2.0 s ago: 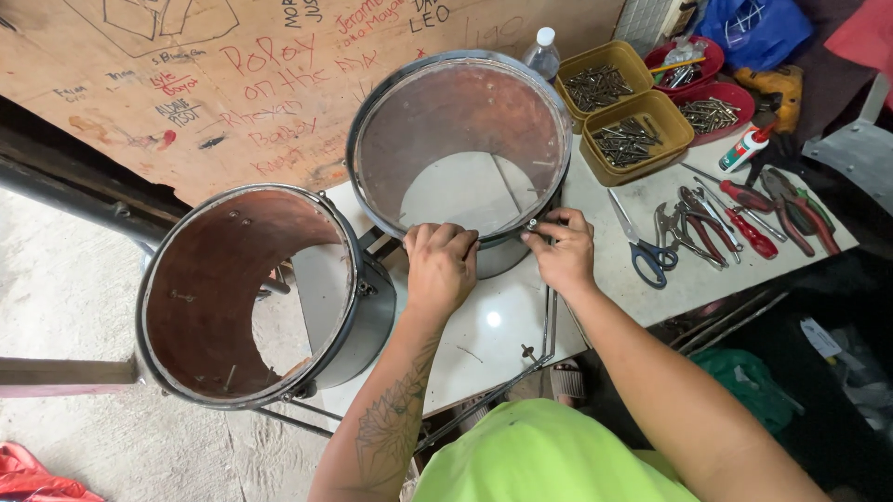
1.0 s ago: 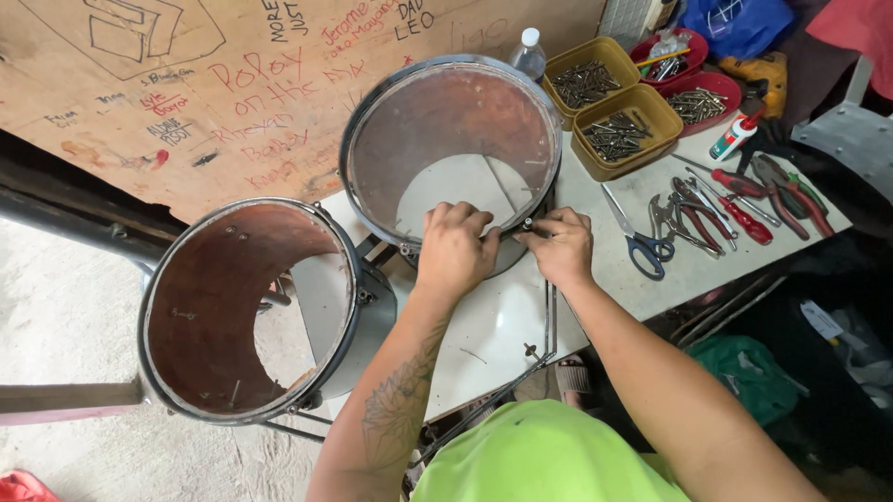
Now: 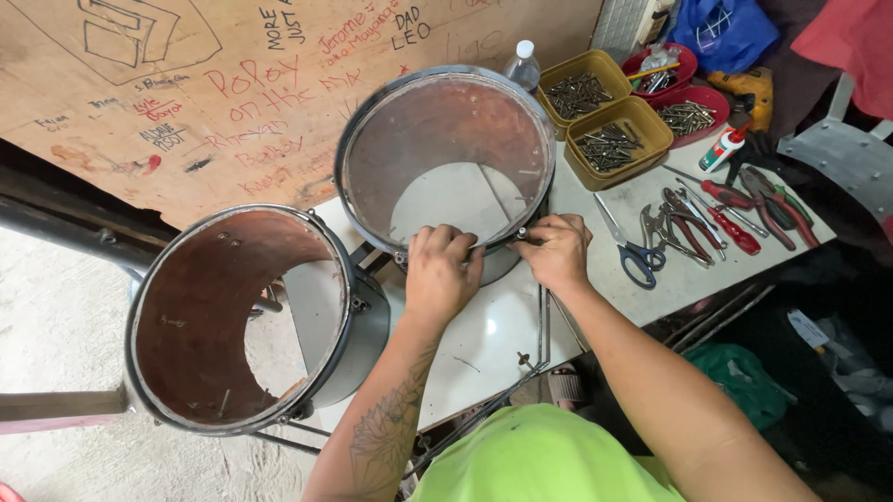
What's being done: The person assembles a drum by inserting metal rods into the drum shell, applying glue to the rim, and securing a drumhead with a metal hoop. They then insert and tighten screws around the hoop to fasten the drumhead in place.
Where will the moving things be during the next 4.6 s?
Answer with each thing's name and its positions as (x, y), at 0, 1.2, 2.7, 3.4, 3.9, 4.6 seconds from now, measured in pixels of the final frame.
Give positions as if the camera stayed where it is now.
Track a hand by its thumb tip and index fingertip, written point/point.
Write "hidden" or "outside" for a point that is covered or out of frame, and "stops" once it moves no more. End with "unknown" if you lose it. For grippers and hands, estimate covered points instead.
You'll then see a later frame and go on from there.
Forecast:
silver tension rod: (522, 233) (536, 219) (516, 232) stops
silver tension rod: hidden hidden hidden hidden (631, 125) (585, 245)
small black drum lug: hidden hidden (506, 252) (509, 270) (494, 260) (573, 253)
left hand: (481, 250)/(476, 244) (532, 219)/(525, 234) (515, 242)/(508, 255) (520, 259)/(511, 268) (505, 242)/(497, 243) (588, 249)/(582, 246)
right hand: (514, 244)/(523, 236) (596, 242)/(592, 237) (609, 160)/(606, 160) (600, 166)/(602, 163) (635, 116)/(633, 115) (599, 241)/(591, 238)

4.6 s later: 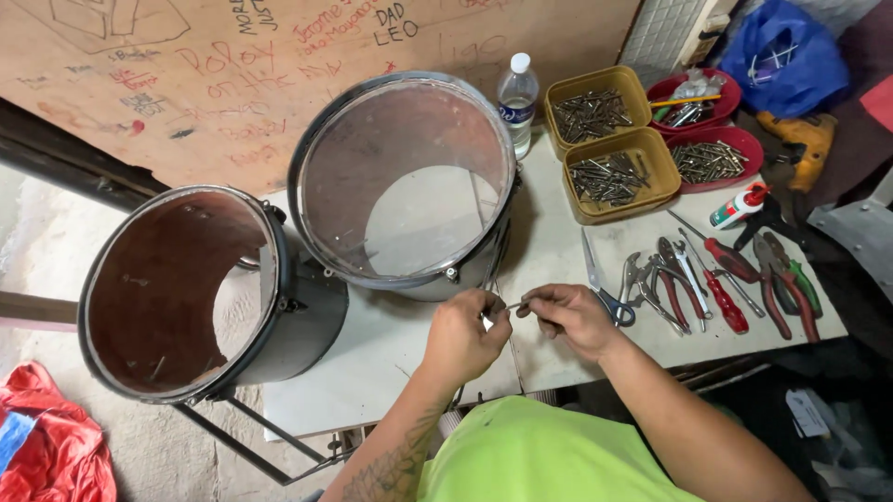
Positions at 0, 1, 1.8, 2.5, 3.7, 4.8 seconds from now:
small black drum lug: (490, 315) (438, 355) stops
left hand: (505, 314)/(502, 309) (449, 339)/(439, 331) stops
right hand: (534, 301)/(527, 296) (616, 171)/(617, 174) (645, 181)/(612, 179) (631, 170)/(603, 160) (654, 149)/(646, 145) (650, 151)/(634, 143)

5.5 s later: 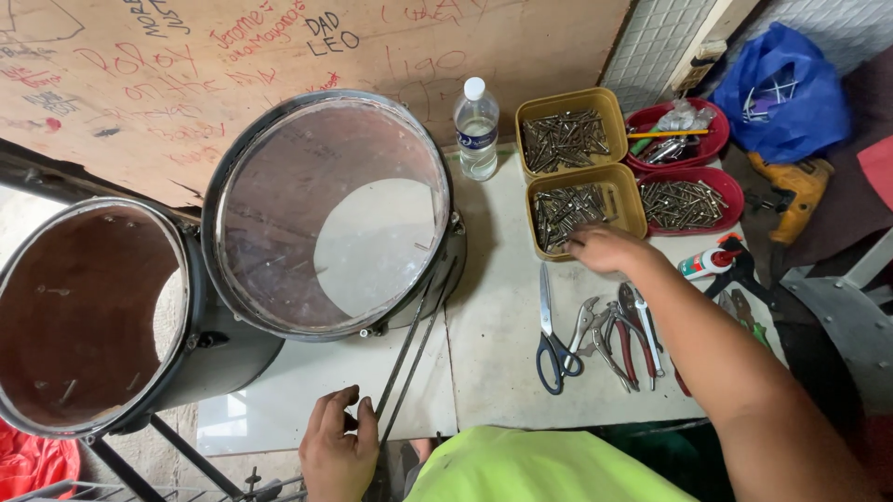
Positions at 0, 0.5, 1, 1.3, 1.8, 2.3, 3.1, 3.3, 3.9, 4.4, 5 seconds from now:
silver tension rod: hidden hidden hidden hidden hidden hidden hidden hidden (550, 245) (363, 327) (364, 330)
small black drum lug: (349, 421) (350, 422) (348, 422) (349, 421) (349, 422) (348, 422) (348, 422) (349, 421) (356, 419) (334, 344) (342, 343)
left hand: (364, 402)/(357, 391) (362, 403)/(356, 392) (363, 404)/(356, 393) (363, 403)/(358, 393) (364, 403)/(358, 392) (363, 403)/(357, 393) (363, 403)/(356, 392) (363, 402)/(357, 392) (373, 402)/(375, 391) (352, 347)/(355, 336) (352, 346)/(351, 338)
right hand: (564, 244)/(566, 234) (563, 235)/(559, 212) (574, 237)/(564, 210) (616, 211)/(599, 193) (610, 205)/(595, 187) (576, 230)/(564, 221) (558, 245)/(575, 229) (570, 241)/(574, 235) (538, 232)/(537, 230) (378, 316)/(375, 302) (374, 327)/(372, 315)

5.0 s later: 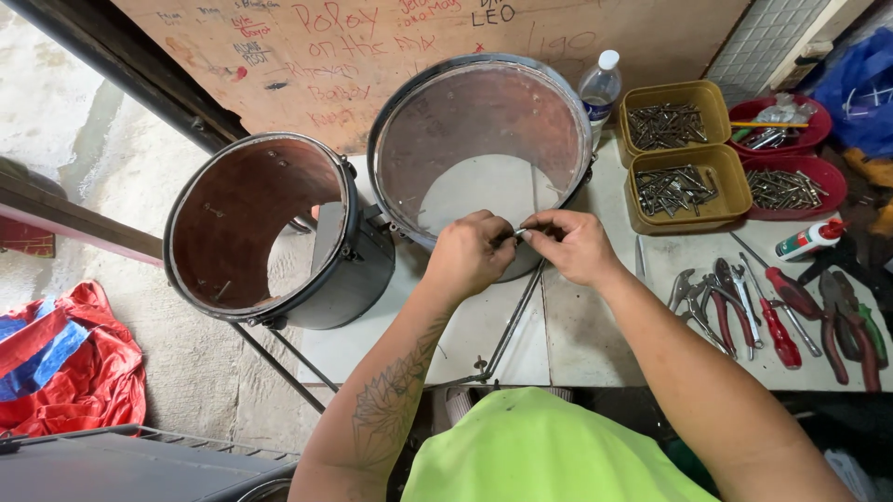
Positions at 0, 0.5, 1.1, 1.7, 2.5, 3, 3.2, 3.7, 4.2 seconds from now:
silver tension rod: (519, 233) (532, 233) (511, 245) (515, 245) (521, 245) (517, 244) (515, 244) (497, 239) (507, 246)
left hand: (510, 243)/(508, 237) (510, 245)/(512, 241) (506, 236)/(518, 239) (522, 255)/(524, 249) (516, 238)/(490, 247) (517, 252)/(518, 251) (505, 256)/(505, 255) (482, 246)/(482, 233) (488, 246)/(486, 232)
right hand: (525, 233)/(524, 223) (532, 239)/(531, 226) (526, 253)/(530, 246) (532, 273)/(531, 262) (532, 275)/(531, 262) (531, 247)/(541, 219) (522, 246)/(533, 195) (508, 250)/(515, 199) (504, 254)/(512, 192)

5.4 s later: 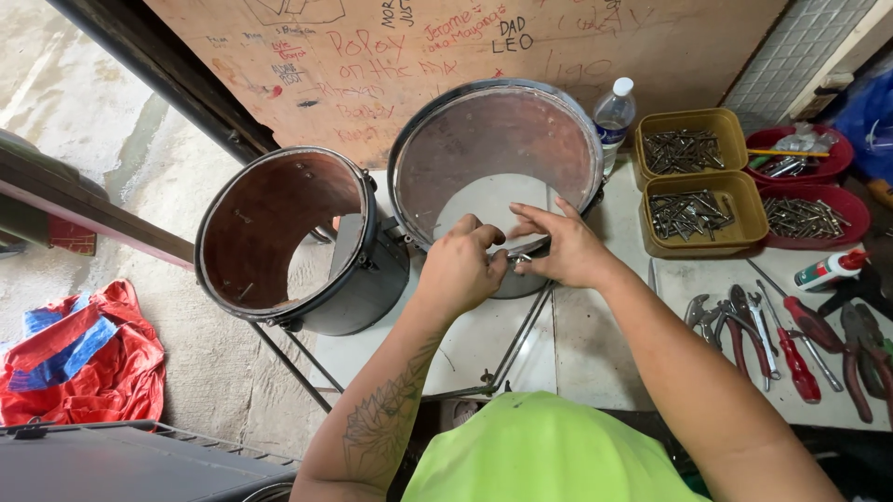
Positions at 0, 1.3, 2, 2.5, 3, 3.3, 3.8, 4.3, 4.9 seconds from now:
left hand: (500, 257)/(497, 244) (475, 262)/(470, 251) (441, 268)/(438, 281) (443, 244)/(447, 265) (445, 242)/(449, 263) (442, 244)/(444, 269) (524, 265)/(516, 261) (519, 257)/(515, 253) (441, 336)/(443, 341)
right hand: (521, 271)/(510, 211) (517, 266)/(511, 226) (517, 265)/(512, 247) (510, 263)/(517, 243) (517, 257)/(513, 246) (514, 259)/(513, 239) (522, 261)/(520, 226) (619, 276)/(620, 263) (660, 215)/(662, 211)

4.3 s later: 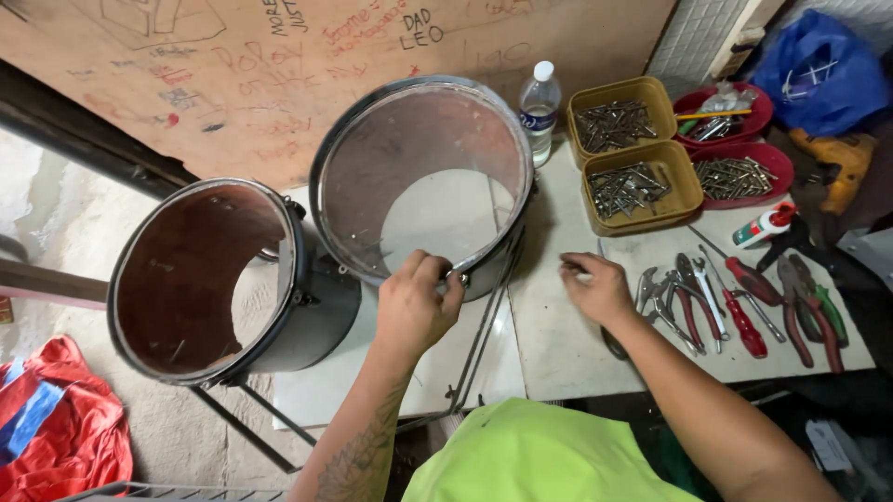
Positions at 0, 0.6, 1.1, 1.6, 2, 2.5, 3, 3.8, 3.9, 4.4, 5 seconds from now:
silver tension rod: hidden hidden (629, 156) (312, 272) (318, 268) (330, 270) (334, 271) (350, 268) stops
left hand: (453, 279)/(448, 275) (389, 371)/(392, 374) (364, 373)/(365, 376) (346, 351)/(351, 342) (324, 339)/(328, 332) (326, 311)/(328, 304) (346, 284)/(344, 271) (351, 288)/(350, 279) (351, 298)/(349, 287) (353, 281)/(348, 272) (355, 280)/(346, 275)
right hand: (563, 272)/(562, 259) (598, 196)/(600, 191) (615, 156)/(619, 153) (318, 268)/(309, 262) (321, 269)/(313, 264) (336, 274)/(331, 267) (341, 274)/(337, 267) (446, 303)/(441, 290) (441, 336)/(435, 326) (403, 353)/(394, 344) (410, 355)/(408, 338)

